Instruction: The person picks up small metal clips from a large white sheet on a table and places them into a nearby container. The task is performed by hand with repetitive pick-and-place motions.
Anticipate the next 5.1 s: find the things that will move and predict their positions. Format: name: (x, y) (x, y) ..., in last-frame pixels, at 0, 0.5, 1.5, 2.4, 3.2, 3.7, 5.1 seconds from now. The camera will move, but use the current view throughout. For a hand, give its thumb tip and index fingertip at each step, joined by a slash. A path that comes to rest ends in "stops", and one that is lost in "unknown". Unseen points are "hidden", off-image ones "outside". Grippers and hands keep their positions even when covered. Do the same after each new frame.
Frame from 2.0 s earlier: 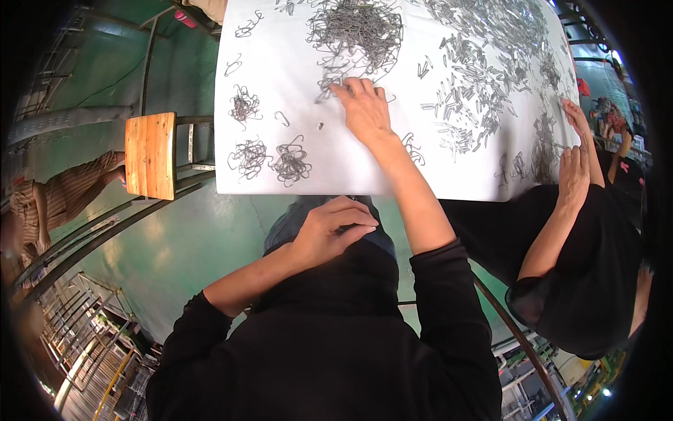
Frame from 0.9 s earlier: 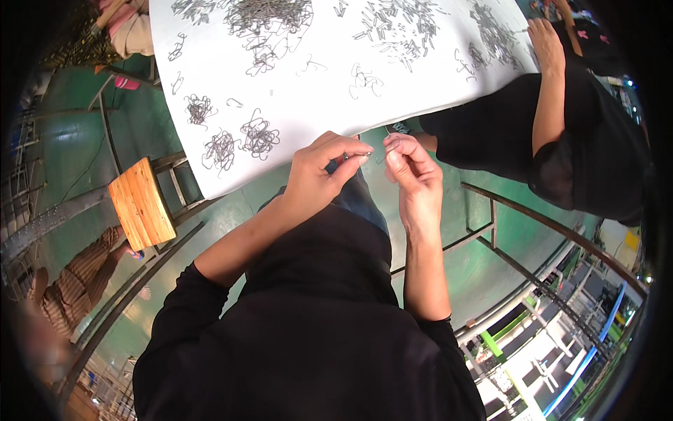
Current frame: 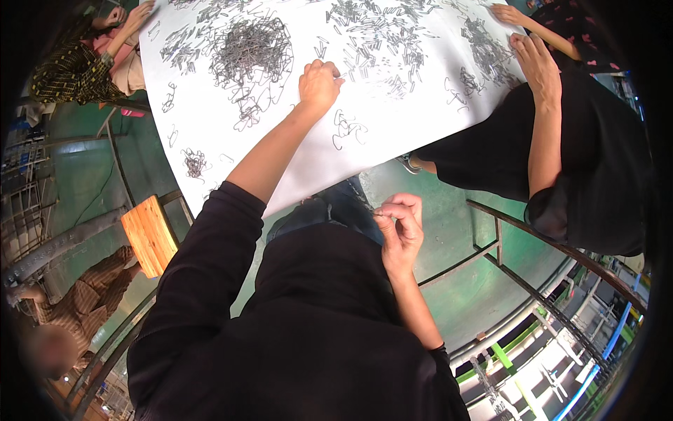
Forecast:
long chain of metal clips and hooks: (367, 205) (343, 213) (336, 218) (345, 221) (355, 209) (337, 210) (342, 208)
left hand: (340, 79)/(335, 74) (338, 145)/(337, 138) (330, 222)/(331, 215) (340, 226)/(341, 218) (347, 81)/(343, 79) (345, 187)/(344, 183) (336, 213)/(338, 206)
right hand: (372, 213)/(377, 212) (351, 217)/(352, 214) (310, 108)/(312, 108) (358, 224)/(360, 222) (362, 218)/(367, 214) (347, 217)/(350, 213) (356, 175)/(354, 171)

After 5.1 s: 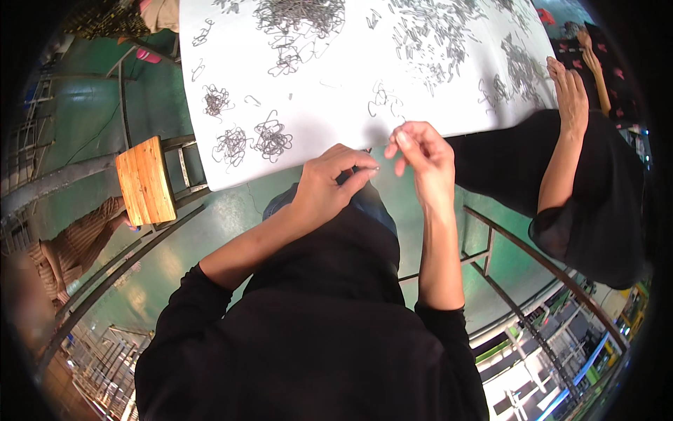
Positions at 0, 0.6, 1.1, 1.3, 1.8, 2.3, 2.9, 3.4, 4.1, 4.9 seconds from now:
long chain of metal clips and hooks: (375, 168) (393, 163) (396, 157) (390, 158) (383, 157) (371, 165) (369, 165) (388, 172) (414, 164) (401, 162)
left hand: (367, 172)/(372, 165) (389, 165)/(399, 149) (401, 69)/(399, 66) (393, 91)/(394, 88) (381, 157)/(383, 148) (367, 169)/(365, 163) (363, 169)/(364, 161) (381, 177)/(382, 167) (390, 41)/(384, 16) (367, 72)/(360, 68)
right hand: (398, 137)/(396, 133) (406, 169)/(411, 168) (398, 171)/(404, 169) (394, 168)/(399, 166) (378, 165)/(382, 163) (340, 65)/(336, 61) (380, 95)/(376, 100) (403, 168)/(401, 164) (422, 185)/(427, 185) (410, 170)/(415, 171)

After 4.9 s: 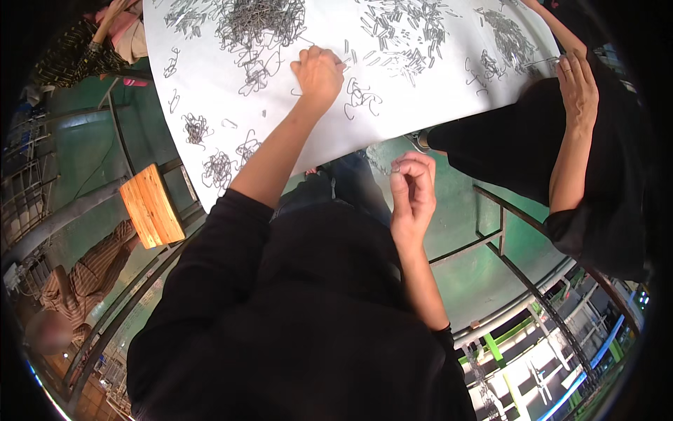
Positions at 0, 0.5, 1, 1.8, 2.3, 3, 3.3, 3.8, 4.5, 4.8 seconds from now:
long chain of metal clips and hooks: (379, 165) (366, 161) (372, 161) (400, 176) (418, 203) (439, 201) (460, 228) (494, 286) (493, 331) (489, 342)
bent wire hook: hidden hidden hidden (440, 188) (425, 169) (489, 282) (500, 312) (513, 361) (510, 387) (516, 414)
left hand: (342, 67)/(334, 64) (354, 157)/(356, 150) (336, 185)/(341, 179) (386, 243)/(393, 236) (400, 254)/(407, 250) (468, 285)/(477, 283) (486, 314)/(492, 314) (507, 351)/(512, 349) (509, 373)/(514, 375) (525, 361)/(529, 363)
right hand: (389, 173)/(395, 173) (358, 174)/(362, 171) (346, 127)/(346, 123) (451, 190)/(442, 183) (437, 130)/(430, 134) (488, 288)/(486, 281) (501, 317)/(499, 310) (516, 366)/(514, 361) (511, 390)/(510, 386) outside/(518, 419)

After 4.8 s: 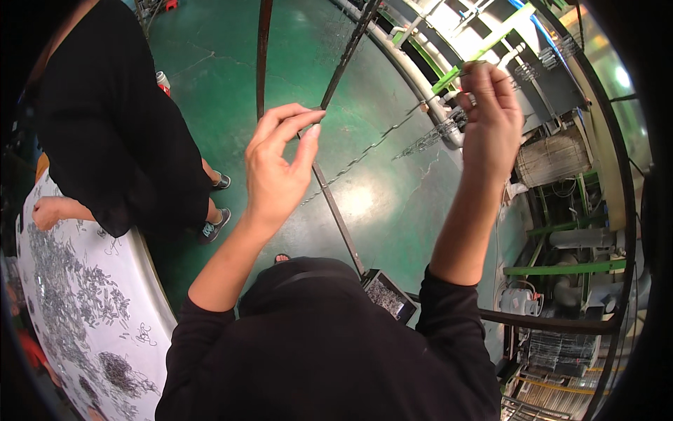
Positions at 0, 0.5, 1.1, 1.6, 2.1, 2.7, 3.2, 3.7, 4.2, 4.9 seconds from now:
long chain of metal clips and hooks: (368, 149) (430, 127) (437, 133) (431, 132) (431, 132) (431, 132) hidden hidden hidden hidden
short chain of metal clips and hooks: hidden hidden hidden hidden (372, 173) (363, 174) (364, 194) (249, 243) (194, 268) (177, 269)
bent wire hook: (459, 76) (541, 26) (575, 34) hidden hidden hidden hidden hidden hidden hidden
left hand: (313, 130)/(320, 114) (262, 148)/(266, 132) (249, 158)/(252, 143) (237, 182)/(239, 170) (205, 242)/(207, 235) (211, 259)/(212, 252) (214, 292)/(212, 285) (133, 335)/(128, 328) (92, 294)/(84, 287) (123, 306)/(110, 296)
right hand: (479, 66)/(472, 63) (546, 28)/(544, 25) (579, 30)/(587, 40) (584, 64)/(587, 67) (385, 176)/(389, 174) (370, 169)/(371, 171) (367, 186)/(370, 185) (261, 232)/(263, 230) (201, 261)/(203, 259) (182, 260)/(184, 258)

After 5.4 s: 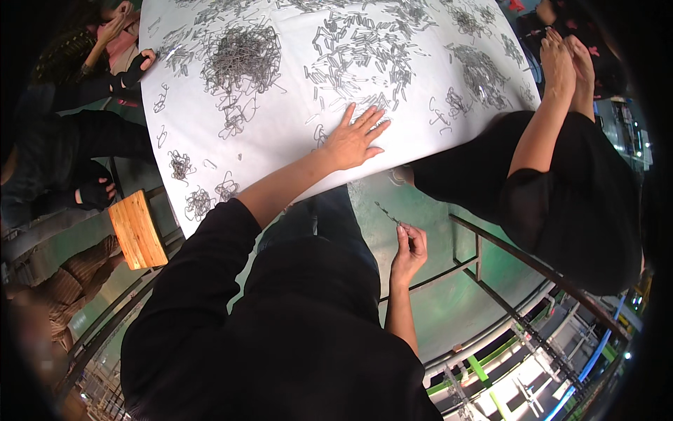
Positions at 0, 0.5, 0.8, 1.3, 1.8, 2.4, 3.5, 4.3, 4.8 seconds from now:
short chain of metal clips and hooks: (387, 214) (375, 227) (361, 227) (333, 228) (307, 229) (300, 229) (301, 243) (292, 250) (299, 254)
left hand: (378, 148)/(385, 120) (370, 135)/(372, 128) (374, 132)/(374, 126) (332, 180)/(328, 178) (307, 223)/(310, 214) (296, 235)/(295, 227) (298, 251)/(293, 244) (289, 255)/(286, 251) (295, 259)/(293, 255)
right hand: (400, 228)/(402, 227) (385, 235)/(387, 234) (371, 238)/(374, 234) (337, 234)/(341, 231) (309, 234)/(313, 231) (300, 170)/(295, 159) (255, 119)/(261, 113) (282, 104)/(283, 100) (298, 117)/(296, 110)

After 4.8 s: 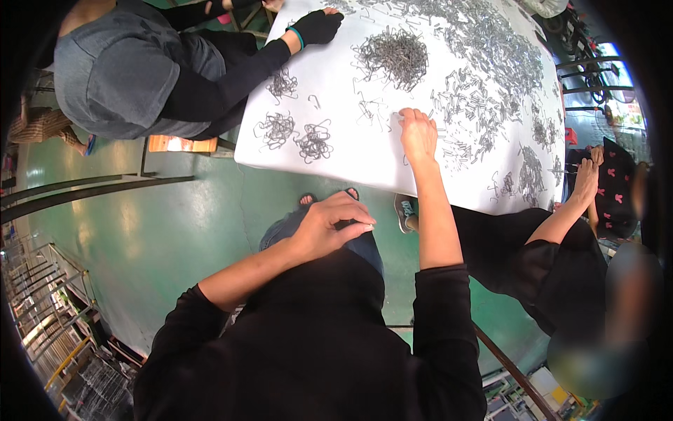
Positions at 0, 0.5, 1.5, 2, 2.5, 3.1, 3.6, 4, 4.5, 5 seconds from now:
short chain of metal clips and hooks: (373, 224) (384, 230) (434, 231) (408, 215) (400, 205) (396, 194) (377, 212) (360, 225) (358, 230) (351, 237)
left hand: (367, 228)/(370, 222) (376, 231)/(383, 226) (412, 128)/(413, 122) (408, 171)/(410, 166) (402, 197)/(401, 194) (390, 195)/(393, 189) (368, 217)/(372, 211) (353, 230)/(355, 221) (350, 234)/(352, 227) (345, 242)/(346, 233)
right hand: (402, 122)/(404, 115) (410, 209)/(411, 207) (435, 240)/(441, 241) (411, 221)/(415, 222) (396, 210)/(403, 209) (395, 194)/(399, 189) (388, 122)/(389, 123) (322, 119)/(321, 119) (363, 118)/(372, 118) (263, 149)/(254, 132)

